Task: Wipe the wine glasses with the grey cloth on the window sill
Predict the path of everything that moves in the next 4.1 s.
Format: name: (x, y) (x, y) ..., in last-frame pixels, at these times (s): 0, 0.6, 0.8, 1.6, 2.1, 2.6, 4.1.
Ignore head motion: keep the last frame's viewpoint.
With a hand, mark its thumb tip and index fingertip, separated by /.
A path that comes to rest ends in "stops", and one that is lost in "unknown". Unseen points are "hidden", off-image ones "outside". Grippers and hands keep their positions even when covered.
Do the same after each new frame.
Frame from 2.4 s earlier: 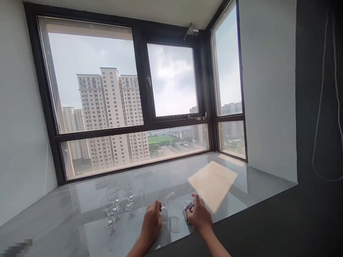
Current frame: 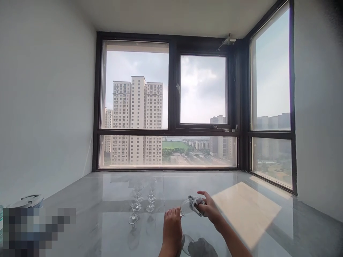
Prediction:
grey cloth: (197, 205) (206, 212) (209, 213) stops
clear wine glass: (186, 208) (185, 209) (184, 206) (186, 194) (189, 191) stops
clear wine glass: (151, 199) (151, 199) (151, 199) (151, 199) (151, 199) (151, 199) (173, 205)
left hand: (176, 216)/(181, 209) (176, 217)/(180, 213) (176, 217)/(181, 212) (186, 203)/(187, 202) (173, 202)/(174, 198) (155, 202)/(150, 196) (167, 210)/(170, 202)
right hand: (196, 204)/(197, 194) (208, 211)/(210, 202) (212, 212)/(215, 205) (213, 212)/(216, 205) (213, 212)/(216, 205) (213, 212)/(217, 207) (211, 211)/(214, 205)

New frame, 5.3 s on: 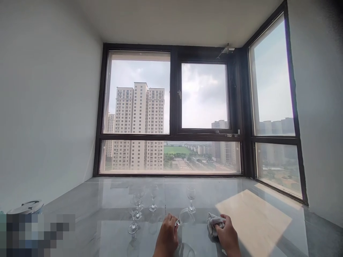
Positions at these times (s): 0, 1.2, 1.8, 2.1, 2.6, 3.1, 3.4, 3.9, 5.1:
clear wine glass: (183, 218) (178, 222) (186, 223) (193, 216) (195, 206) stops
clear wine glass: (153, 199) (153, 199) (153, 199) (153, 199) (153, 199) (153, 199) (153, 199) (156, 198) (202, 221)
left hand: (174, 226)/(180, 225) (175, 225)/(176, 229) (183, 240)/(184, 235) (192, 244)/(197, 231) (196, 231)/(197, 218) (182, 213)/(184, 211) (157, 203)/(151, 199) (158, 204)/(156, 197) (191, 227)/(196, 218)
right hand: (216, 221)/(219, 214) (216, 220)/(219, 214) (216, 220)/(219, 214) (217, 220)/(219, 214) (217, 220)/(219, 214) (217, 220)/(219, 214) (216, 220)/(219, 215) (215, 222)/(218, 212) (218, 213)/(220, 210)

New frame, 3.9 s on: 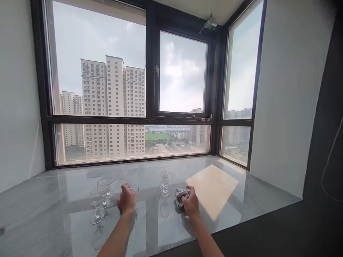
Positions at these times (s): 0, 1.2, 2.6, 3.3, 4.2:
grey cloth: (181, 197) (183, 193) (185, 193) stops
clear wine glass: (126, 185) (172, 198) (164, 201) (166, 200) (168, 196)
left hand: (129, 190)/(127, 183) (161, 205)/(166, 196) (165, 202)/(164, 206) (164, 204)/(165, 209) (162, 208)/(166, 206)
right hand: (183, 196)/(186, 188) (185, 189)/(188, 185) stops

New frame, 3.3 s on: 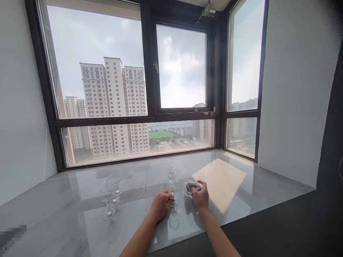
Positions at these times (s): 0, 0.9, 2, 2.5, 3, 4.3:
grey cloth: (192, 187) (193, 187) (192, 189) (188, 197) (138, 211) (189, 205)
clear wine glass: (108, 204) (108, 204) (104, 202) (115, 198) (137, 204) (134, 198)
left hand: (172, 199)/(173, 204) (170, 203)/(174, 201) (110, 206)/(105, 202) (114, 207)/(119, 202) (125, 213)/(136, 205) (126, 208)/(130, 209)
right hand: (192, 184)/(197, 182) (193, 184)/(197, 182) (192, 185)/(197, 183) (186, 197)/(193, 189) (148, 210)/(139, 197) (194, 202)/(195, 193)

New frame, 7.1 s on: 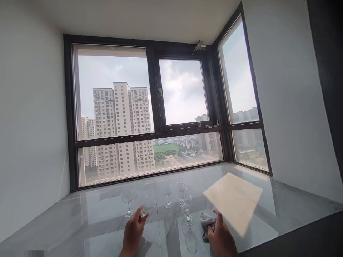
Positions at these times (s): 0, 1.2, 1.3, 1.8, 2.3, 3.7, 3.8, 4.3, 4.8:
clear wine glass: (144, 203) (138, 205) (137, 205) (137, 206) (143, 208) (146, 206) (146, 205) (149, 208) (144, 204)
left hand: (146, 213)/(145, 207) (140, 210)/(138, 221) (140, 209)/(137, 221) (139, 210)/(140, 222) (141, 214)/(141, 220) (145, 213)/(145, 219) (145, 213)/(144, 220) (145, 215)/(143, 223) (144, 213)/(140, 224)

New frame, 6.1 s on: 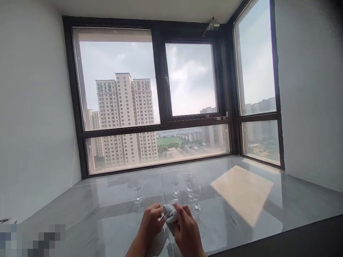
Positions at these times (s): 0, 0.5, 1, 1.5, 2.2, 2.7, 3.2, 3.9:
grey cloth: (170, 216) (184, 215) (218, 215) (218, 219) (218, 216) stops
clear wine glass: (166, 213) (171, 207) (163, 201) (163, 205) (179, 192) stops
clear wine glass: (138, 191) (138, 191) (138, 191) (138, 191) (138, 191) (138, 191) (154, 198) (187, 212)
left hand: (161, 215)/(164, 219) (164, 214)/(163, 219) (161, 207)/(159, 215) (167, 207)/(166, 209) (179, 198)/(177, 195) (141, 194)/(132, 191) unknown
right hand: (179, 219)/(172, 206) (188, 217)/(192, 208) (223, 213)/(224, 206) stops

